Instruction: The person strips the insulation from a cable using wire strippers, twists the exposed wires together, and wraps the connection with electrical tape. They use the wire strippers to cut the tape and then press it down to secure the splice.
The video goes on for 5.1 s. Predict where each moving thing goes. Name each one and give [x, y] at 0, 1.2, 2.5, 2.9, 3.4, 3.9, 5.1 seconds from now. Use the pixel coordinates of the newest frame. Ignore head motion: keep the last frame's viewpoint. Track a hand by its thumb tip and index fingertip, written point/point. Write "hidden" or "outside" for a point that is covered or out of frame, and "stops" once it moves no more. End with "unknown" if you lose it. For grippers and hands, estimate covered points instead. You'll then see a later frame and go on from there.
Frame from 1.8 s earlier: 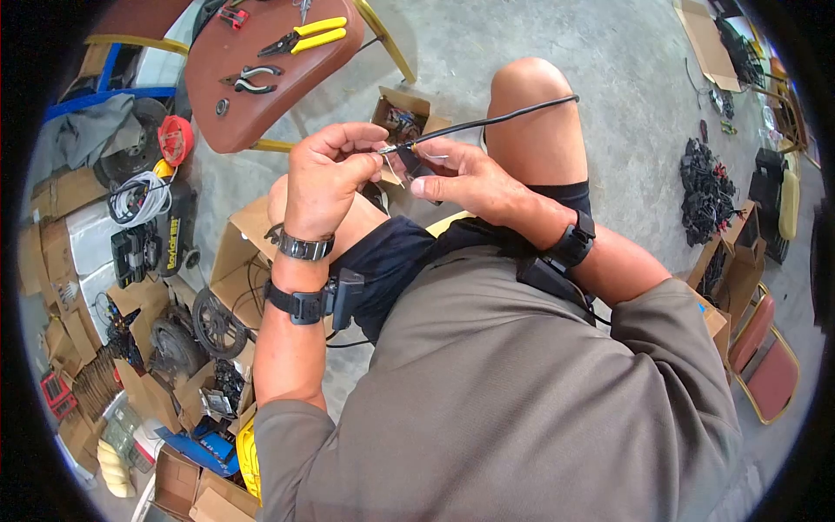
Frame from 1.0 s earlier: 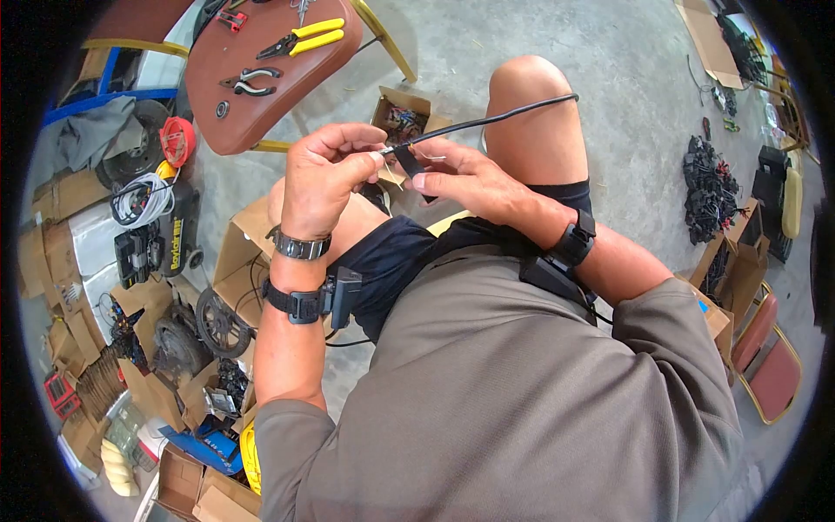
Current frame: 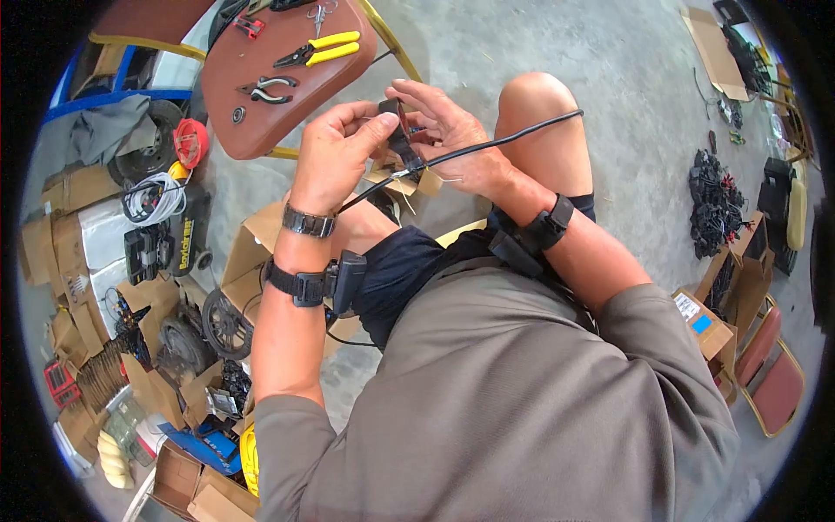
black electrical tape roll: [394, 119] [352, 101] [364, 136] [371, 178] [431, 253] [443, 232] [391, 123]
black cable with spliced wires: [420, 166] [390, 135] [404, 144] [416, 177] [424, 173] stops
left hand: [394, 119]/[386, 110] [354, 121]/[321, 91] [382, 164]/[377, 136] [379, 166]/[367, 132] [413, 252]/[425, 236] [400, 211]/[399, 187] [374, 109]/[379, 111]
right hand: [406, 152]/[394, 85] [423, 139]/[410, 127] [410, 154]/[410, 144] [423, 187]/[419, 171] [455, 230]/[446, 254] [445, 217]/[429, 216] [418, 136]/[394, 124]

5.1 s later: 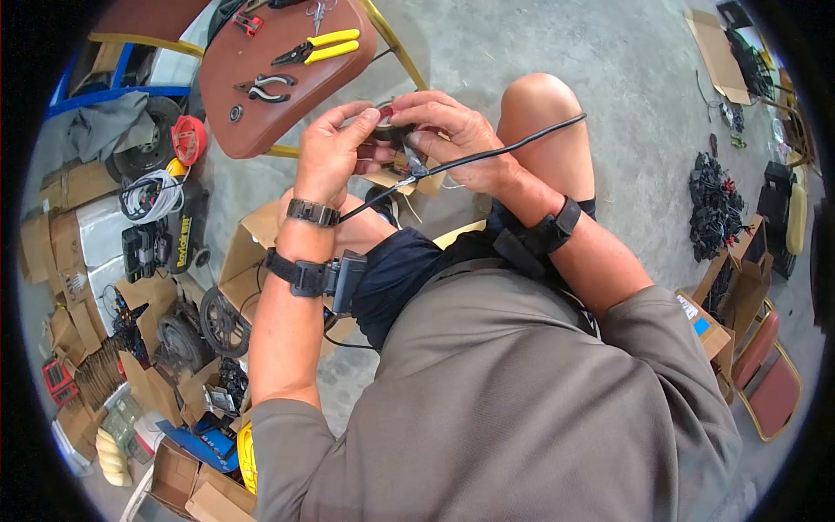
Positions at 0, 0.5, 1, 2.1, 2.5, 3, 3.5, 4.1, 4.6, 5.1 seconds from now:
black electrical tape roll: [390, 124] [367, 85] [416, 228] [448, 240] [428, 175] [401, 118] [403, 115] [401, 130] [415, 148] [407, 131]
left hand: [373, 109]/[378, 112] [343, 90]/[345, 77] [392, 252]/[385, 214] [400, 204]/[394, 182] [418, 200]/[410, 194] [408, 167]/[406, 172] [418, 156]/[424, 176] [416, 173]/[425, 165] [424, 173]/[424, 175] [428, 177]/[425, 183]
right hand: [417, 138]/[394, 126] [418, 141]/[406, 114] [421, 160]/[410, 145] [440, 227]/[429, 233] [429, 182]/[408, 170] [395, 142]/[394, 93] [405, 134]/[401, 91] [415, 150]/[409, 110] [456, 213]/[451, 174] [415, 140]/[426, 137]

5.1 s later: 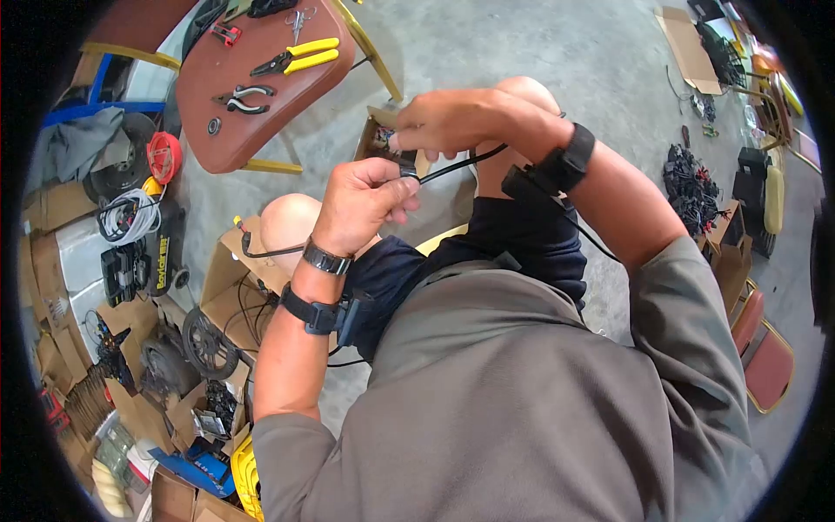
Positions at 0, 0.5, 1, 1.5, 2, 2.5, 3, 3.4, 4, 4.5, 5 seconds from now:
black electrical tape roll: [390, 138] [369, 120] [370, 111] [419, 203] [445, 253] [435, 257] [411, 226] [422, 164] [423, 171] [415, 177] [417, 178]
right hand: [400, 147]/[409, 143] [366, 120]/[363, 101] [369, 137]/[354, 93] [426, 245]/[397, 174] [457, 283]/[419, 229] [448, 274]/[421, 247] [441, 264]/[418, 249] [442, 211]/[429, 204] [453, 184]/[446, 188] [465, 245]/[463, 258] [450, 246]/[439, 239]

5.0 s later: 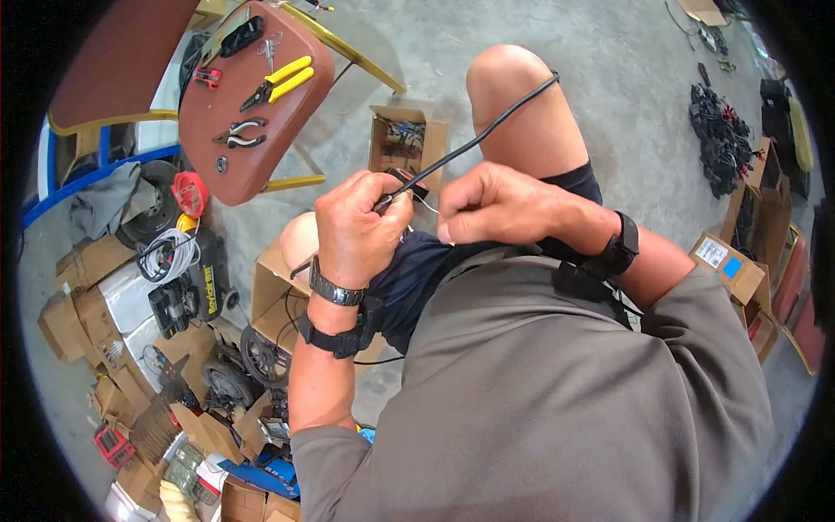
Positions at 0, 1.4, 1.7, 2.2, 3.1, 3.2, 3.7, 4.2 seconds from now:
black electrical tape roll: [406, 181] [404, 170] [415, 205] [410, 204] [360, 164] [352, 164] [350, 173] [358, 190]
black cable with spliced wires: [407, 185] [415, 186] [411, 191] [407, 206] [406, 200] [405, 199] [397, 196] [384, 206]
left hand: [402, 196]/[397, 192] [403, 204]/[405, 192] [405, 208]/[400, 192] [402, 226]/[394, 212] [401, 217]/[393, 214] [400, 214]/[394, 215] [395, 210]/[392, 208] [386, 202]/[392, 190]
right hand: [453, 244]/[442, 237] [432, 201]/[415, 149] [463, 196]/[445, 169] [399, 178]/[412, 180] [372, 174]/[351, 157] [366, 175]/[343, 152] [379, 188]/[338, 155] [393, 209]/[335, 174]

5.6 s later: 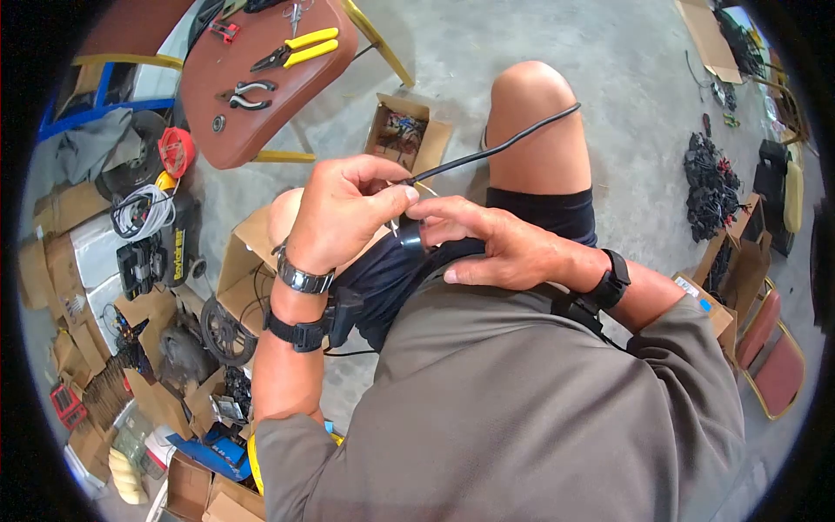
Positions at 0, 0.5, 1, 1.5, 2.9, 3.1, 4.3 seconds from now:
black electrical tape roll: [410, 235] [408, 221] [407, 207] [406, 194] [364, 165] [363, 160] [424, 218]
black cable with spliced wires: [414, 180] [418, 184] [408, 192] [402, 196] [402, 195] [399, 193] [406, 187]
left hand: [407, 197]/[408, 179] [406, 193]/[403, 187] [400, 195]/[396, 193] [403, 199]/[390, 194] [395, 207]/[387, 205] [393, 208]/[386, 207] [390, 205]/[397, 171]
right hand: [455, 278]/[411, 211] [465, 272]/[431, 240] [432, 180]/[433, 177] [425, 189]/[433, 183] [380, 177]/[363, 153] [381, 177]/[362, 146] [452, 249]/[430, 182]

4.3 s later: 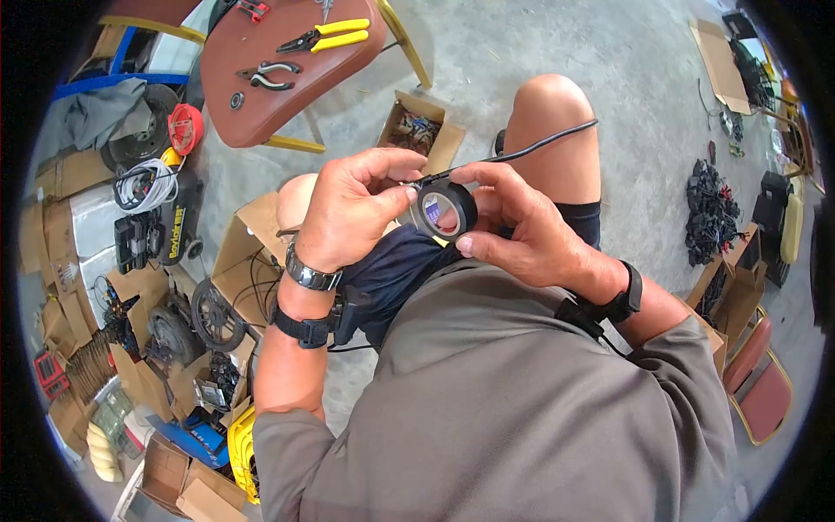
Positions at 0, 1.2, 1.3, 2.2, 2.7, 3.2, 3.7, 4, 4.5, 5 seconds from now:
black electrical tape roll: [444, 210] [432, 207] [435, 208] hidden hidden [433, 196] [433, 195] [427, 196] [426, 194] [424, 201]
black cable with spliced wires: [428, 179] [439, 178] [441, 179] [431, 206] [428, 213] [434, 197] [431, 202] [429, 198] stops
left hand: [410, 195]/[420, 162] [414, 189]/[423, 164] [412, 192]/[424, 167] [415, 213]/[422, 197] [414, 216]/[419, 201] [413, 207]/[410, 173] [414, 208]/[414, 177] [412, 204]/[412, 172] [415, 207]/[414, 175] [408, 198]/[410, 167]
right hand: [468, 243]/[453, 176] [469, 218]/[446, 189] [461, 210]/[438, 176] [435, 216]/[430, 198] [422, 224]/[415, 212] [457, 233]/[440, 192] [461, 198]/[462, 186] [454, 203]/[461, 192] [449, 200]/[457, 192] [444, 198]/[452, 190]

